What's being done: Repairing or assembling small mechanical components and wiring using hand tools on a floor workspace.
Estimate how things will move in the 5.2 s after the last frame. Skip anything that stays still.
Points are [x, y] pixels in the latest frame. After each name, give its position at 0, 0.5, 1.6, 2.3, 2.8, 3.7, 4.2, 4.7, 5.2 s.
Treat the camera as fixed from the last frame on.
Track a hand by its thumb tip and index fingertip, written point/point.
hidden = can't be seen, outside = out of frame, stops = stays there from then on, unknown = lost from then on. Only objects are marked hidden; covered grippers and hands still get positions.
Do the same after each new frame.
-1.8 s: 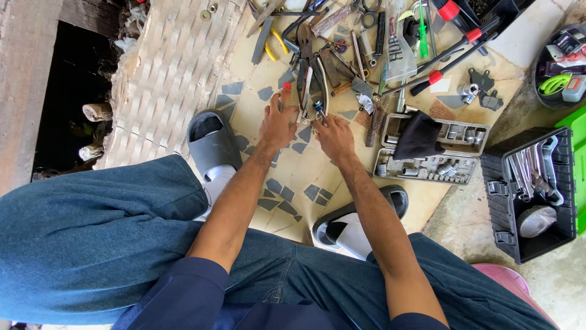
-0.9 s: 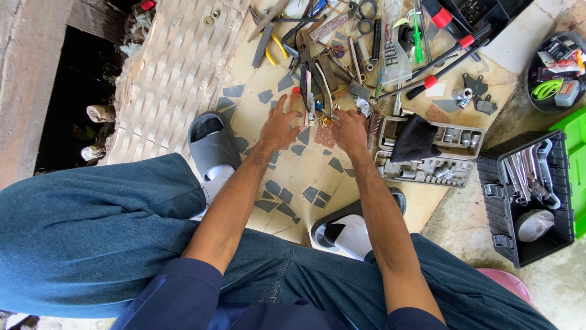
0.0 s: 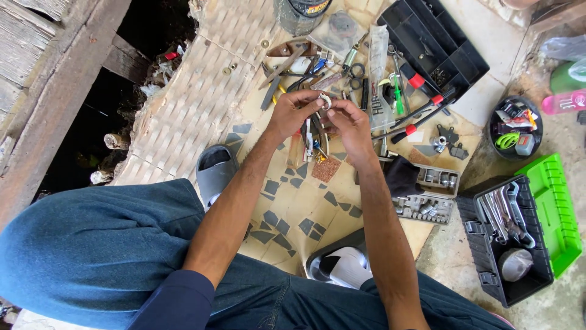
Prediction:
small metal ring: [324, 101] [332, 111] [335, 108] [343, 107] [386, 138] [343, 121] [355, 123] [404, 115] hidden
black cloth: [403, 177] [403, 177] [403, 177] [403, 177] [403, 177] [411, 174] [414, 161] [420, 145] [452, 157]
left hand: [324, 102]/[325, 93] [335, 111]/[337, 101] [335, 107]/[336, 109] [347, 112]/[341, 113] [387, 140]/[383, 142] [345, 124]/[340, 126] [357, 124]/[352, 127] [403, 116]/[395, 123] [465, 140]/[455, 147]
right hand: [330, 112]/[328, 106] [340, 108]/[336, 114] [339, 115]/[336, 114] [384, 124]/[381, 120] [424, 173]/[426, 169] [394, 176]/[396, 177] [431, 153]/[428, 153] [454, 135]/[441, 132] [474, 145]/[467, 145]

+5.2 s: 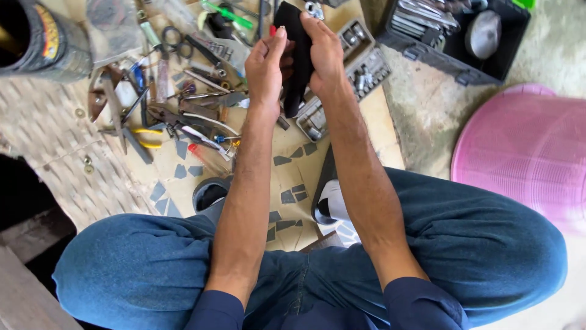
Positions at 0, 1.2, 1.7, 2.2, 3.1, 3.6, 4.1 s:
small metal ring: hidden hidden hidden hidden [171, 103] [143, 95] [140, 94]
black cloth: [295, 55] hidden hidden [340, 136] [195, 152] [154, 141] [156, 140]
left hand: [282, 31]/[287, 41] [404, 92]/[395, 74] unknown

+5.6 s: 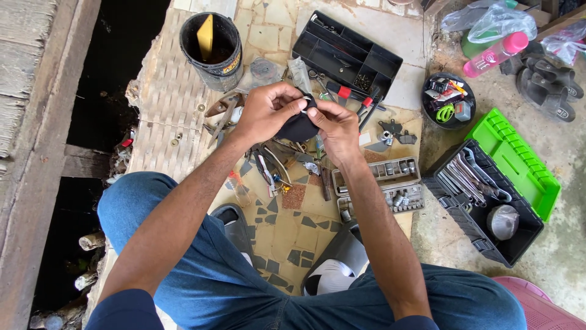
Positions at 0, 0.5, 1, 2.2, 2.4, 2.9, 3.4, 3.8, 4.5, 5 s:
black cloth: [298, 126] [299, 134] [306, 135] [334, 152] [335, 149] [326, 151] [319, 150] [313, 135] [310, 126] [307, 127]
left hand: [304, 102]/[303, 99] [304, 106]/[303, 102] [298, 108]/[297, 107] [287, 170]/[292, 161] [288, 172]/[294, 164] [312, 164]/[307, 140] [316, 151]/[315, 144] [316, 130]/[313, 120] [292, 108]/[283, 96] [287, 112]/[293, 101]
right hand: [310, 107]/[311, 103] [306, 109]/[302, 107] [323, 105]/[317, 115] [340, 148]/[341, 146] [346, 145]/[345, 146] [331, 135]/[329, 137] [330, 127]/[327, 130] [328, 126]/[324, 124] [327, 110]/[323, 111] [323, 121]/[336, 97]

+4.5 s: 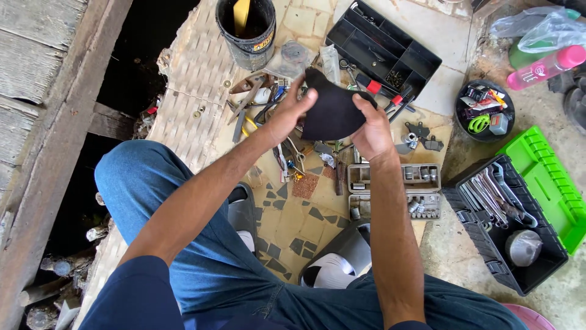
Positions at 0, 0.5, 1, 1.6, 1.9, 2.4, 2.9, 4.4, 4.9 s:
black cloth: [331, 110] [328, 112] [317, 107] [332, 100] [343, 118] [350, 97] [376, 100] [403, 125] [398, 123]
left hand: [315, 86]/[308, 76] [310, 93]/[318, 82] [305, 98]/[309, 84] [308, 84]/[303, 75] [329, 111]/[327, 95] [345, 95]/[342, 76] [362, 97]/[368, 78] [392, 110]/[390, 100] [392, 114]/[395, 107]
right hand: [351, 95]/[347, 96] [345, 108]/[363, 85] [334, 112]/[343, 94] [356, 88]/[357, 90] [373, 86]/[372, 101] [377, 105]/[365, 103] [388, 110]/[389, 97] [435, 142]/[421, 124] [420, 147]/[405, 129]

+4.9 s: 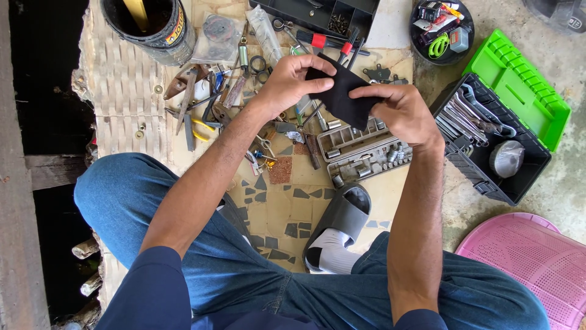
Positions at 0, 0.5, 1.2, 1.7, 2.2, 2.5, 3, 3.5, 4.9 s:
black cloth: [342, 92] [337, 116] [338, 107] [346, 84] [334, 80] [338, 77] [340, 86] [320, 26] [348, 34]
silver T-handle wrench: hidden [309, 46] [309, 46] [309, 46] [309, 46] [310, 48] [314, 35] [305, 34] [276, 88]
left hand: [333, 84]/[334, 74] [331, 118]/[342, 98] [321, 86]/[325, 84] [325, 64]/[325, 64] [323, 67]/[325, 66] [319, 70]/[328, 68] [315, 49]/[323, 48] [287, 43]/[296, 43] [287, 94]/[292, 98]
right hand: [374, 112]/[351, 96] [338, 127]/[343, 101] [343, 104]/[341, 107] [346, 79]/[347, 69] [331, 75]/[331, 67] [336, 72]/[338, 66] [344, 74]/[346, 73] [355, 8]/[318, 17] [344, 7]/[340, 28]

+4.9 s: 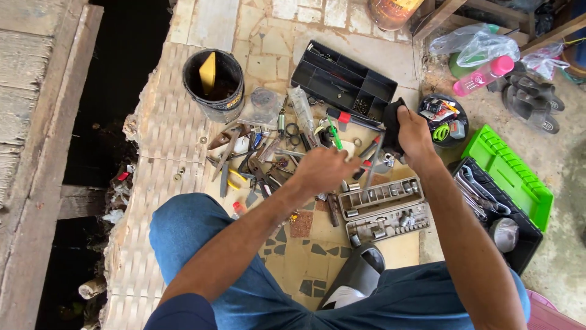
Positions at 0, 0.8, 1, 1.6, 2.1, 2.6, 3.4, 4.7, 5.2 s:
black cloth: [393, 126] [349, 121] [351, 121] [378, 104] [346, 128] [347, 126] [378, 121] [357, 117] [382, 133]
silver T-handle wrench: [355, 165] [359, 141] [356, 142] [350, 118] [346, 122] [344, 116] [336, 108] [357, 130] [373, 169]
left hand: [350, 167]/[352, 170] [352, 144]/[350, 145] [350, 149]/[350, 146] [340, 125]/[334, 128] [338, 124]/[335, 123] [335, 121]/[328, 124] [331, 114]/[325, 120] [353, 135]/[345, 138] [363, 170]/[359, 169]
right hand: [393, 109]/[385, 121] [367, 114]/[367, 119] [354, 119]/[359, 133] [387, 109]/[383, 110] [349, 121]/[350, 114] [349, 126]/[349, 129] [380, 114]/[372, 131] [363, 109]/[356, 123] [386, 103]/[378, 114]

